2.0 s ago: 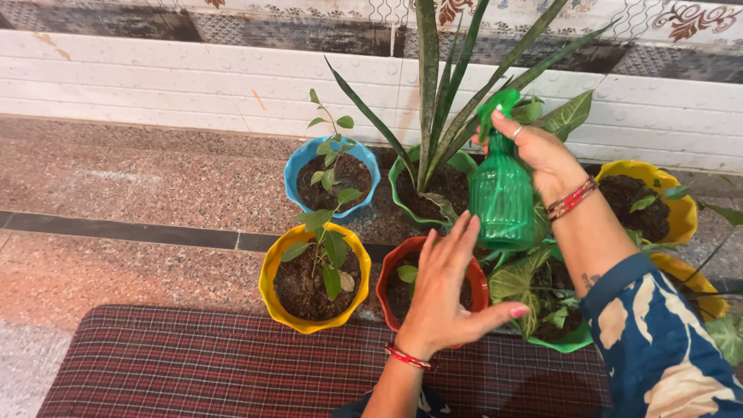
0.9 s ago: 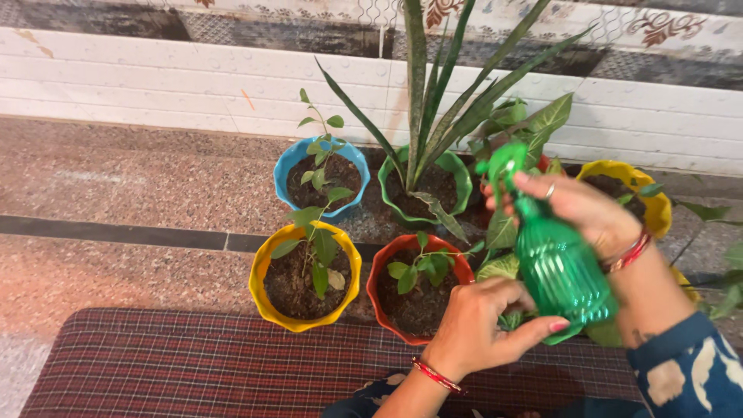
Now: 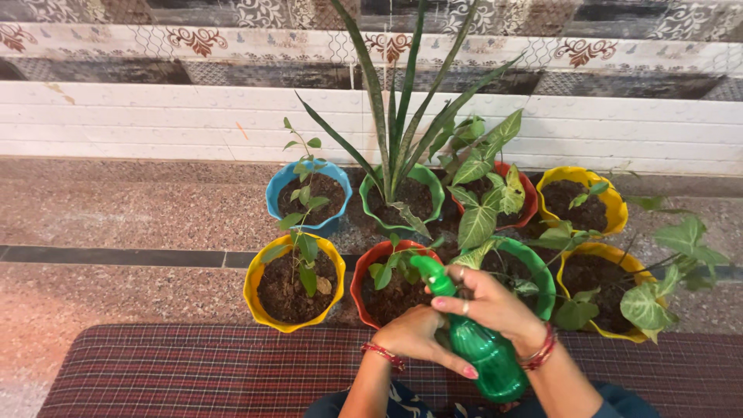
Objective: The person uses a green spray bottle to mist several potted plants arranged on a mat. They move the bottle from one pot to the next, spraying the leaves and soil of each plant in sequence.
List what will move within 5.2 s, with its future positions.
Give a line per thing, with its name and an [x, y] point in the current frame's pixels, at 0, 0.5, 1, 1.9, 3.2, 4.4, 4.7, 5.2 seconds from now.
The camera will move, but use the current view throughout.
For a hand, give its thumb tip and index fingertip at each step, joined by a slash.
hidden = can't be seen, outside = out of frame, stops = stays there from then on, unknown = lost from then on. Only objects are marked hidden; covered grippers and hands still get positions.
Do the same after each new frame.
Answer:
green plastic spray bottle: [476, 339] [466, 364] [518, 358] [542, 314] [639, 343] [702, 337] [694, 364] [717, 262]
left hand: [464, 378]/[439, 345] [463, 396]/[462, 359] [506, 397]/[507, 370] [529, 360]/[504, 310] [601, 367]/[579, 335] [726, 416]/[663, 329] [703, 404]/[654, 354] outside/[682, 271]
right hand: [437, 302]/[431, 284] [441, 308]/[440, 296] [512, 297]/[503, 297] [563, 272]/[560, 269] [691, 312]/[683, 308] outside/[738, 296] [726, 329]/[694, 324] outside/[719, 208]

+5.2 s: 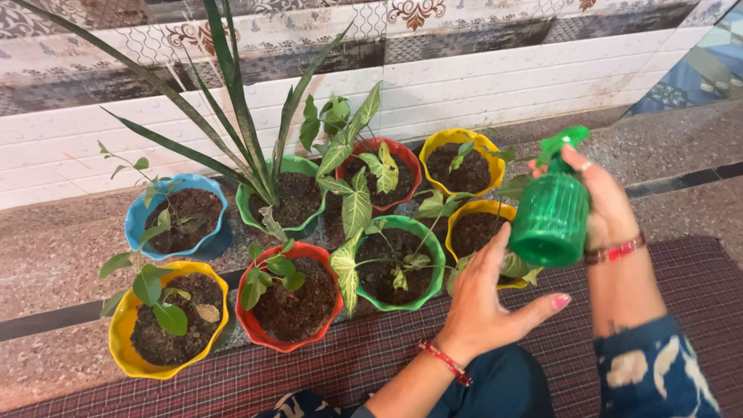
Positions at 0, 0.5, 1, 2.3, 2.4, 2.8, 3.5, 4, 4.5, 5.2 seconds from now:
green plastic spray bottle: [553, 207] [534, 165] [501, 153] [442, 195] [427, 201] [407, 209] [383, 157] [354, 132] [337, 147] [406, 229]
left hand: [563, 306]/[501, 229] [553, 252]/[485, 182] [517, 217]/[459, 172] [469, 254]/[425, 227] [453, 253]/[412, 229] [433, 268]/[399, 250] [393, 217]/[349, 190] [347, 187]/[306, 159] [334, 197]/[294, 173] [412, 291]/[390, 274]
right hand: [566, 146]/[547, 154] [527, 115]/[520, 124] [501, 107]/[496, 115] [414, 150]/[409, 163] [400, 159]/[400, 173] [372, 168]/[365, 170] [367, 109]/[365, 123] [337, 85]/[333, 97] [312, 102]/[314, 114] [374, 186]/[375, 185]

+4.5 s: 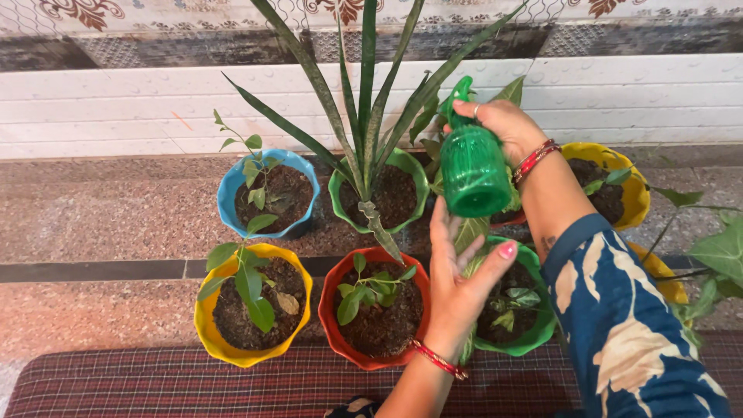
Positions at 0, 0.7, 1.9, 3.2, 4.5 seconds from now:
green plastic spray bottle: [471, 159] [554, 281] [561, 402] outside outside
left hand: [509, 247]/[440, 196] [586, 384]/[539, 341] outside/[522, 400] outside/[428, 408] outside
right hand: [455, 103]/[451, 116] [527, 222]/[519, 216] [562, 334]/[549, 314] [440, 356]/[453, 307] [398, 376]/[410, 338]

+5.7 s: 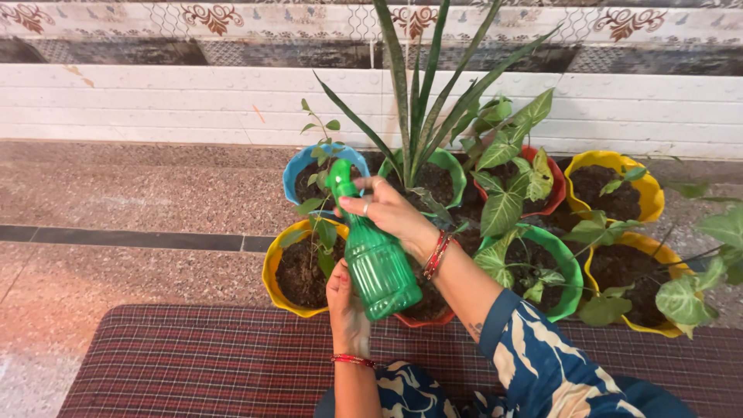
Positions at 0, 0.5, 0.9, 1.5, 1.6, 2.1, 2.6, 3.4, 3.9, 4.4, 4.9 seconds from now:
green plastic spray bottle: [373, 253] [406, 299] [405, 241] [367, 165] [363, 163] [375, 180] [384, 191] [386, 173] [420, 170] [416, 159] [466, 171]
left hand: [341, 273]/[357, 262] [388, 325]/[396, 279] [373, 254]/[389, 248] [366, 219]/[365, 197] [358, 220]/[356, 198] [380, 221]/[384, 206] [370, 224]/[378, 225] [372, 221]/[384, 203] [405, 234]/[397, 202] [392, 235]/[384, 200] [441, 265]/[427, 197]
right hand: [344, 201]/[348, 189] [348, 259]/[339, 249] [375, 189]/[376, 186] [342, 118]/[352, 112] [335, 115]/[348, 107] [330, 151]/[337, 135] [342, 163]/[349, 159] [363, 133]/[378, 122] [412, 119]/[424, 111] [414, 105]/[413, 111] [456, 119]/[451, 132]

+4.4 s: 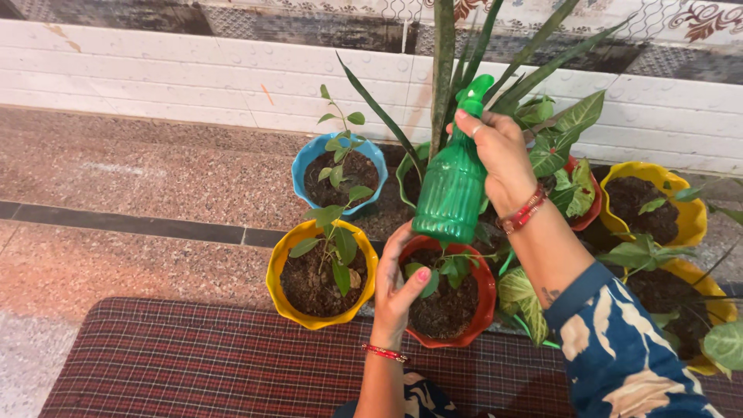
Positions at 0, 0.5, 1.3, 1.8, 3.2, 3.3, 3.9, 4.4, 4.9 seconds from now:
green plastic spray bottle: [454, 176] [509, 194] [518, 198] [523, 221] [561, 390] [551, 395] outside [582, 413] [603, 368]
left hand: [428, 273]/[417, 226] [492, 323]/[472, 230] [525, 325]/[482, 226] [528, 329]/[502, 254] [544, 416]/[521, 384] outside/[507, 393] outside/[514, 403] outside/[564, 395] outside/[579, 366]
right hand: [459, 114]/[456, 120] [505, 133]/[496, 146] [506, 145]/[496, 154] [487, 169]/[482, 184] [543, 325]/[543, 277] [533, 347]/[535, 286] [489, 359]/[505, 316] [568, 347]/[585, 315] [601, 305]/[611, 290]

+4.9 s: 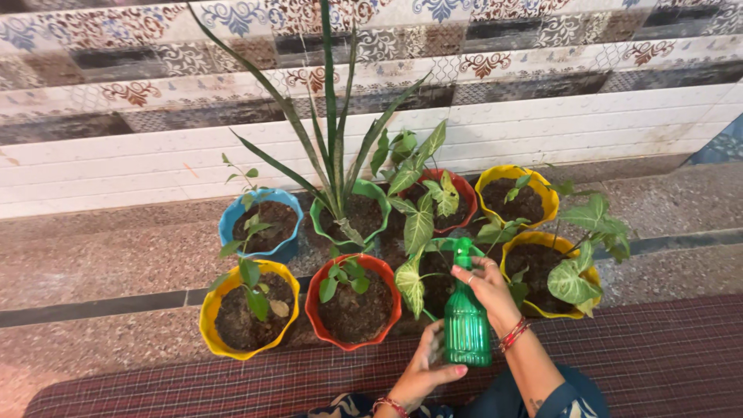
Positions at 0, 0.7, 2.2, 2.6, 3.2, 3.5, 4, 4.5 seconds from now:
green plastic spray bottle: [466, 316] [475, 346] [574, 333] [610, 307] [621, 306] [654, 274] [609, 216] [568, 190]
left hand: [465, 371]/[449, 319] [455, 365]/[455, 355] [553, 391]/[526, 319] [592, 385]/[560, 301] [614, 372]/[576, 300] [650, 383]/[604, 290] [624, 304]/[565, 233] [586, 258]/[519, 202]
right hand: [458, 269]/[469, 258] [473, 294]/[480, 286] [614, 297]/[600, 295] [647, 261]/[628, 258] [647, 260]/[628, 259] [655, 216]/[635, 221] [590, 167]/[578, 178] [558, 145]/[552, 155]

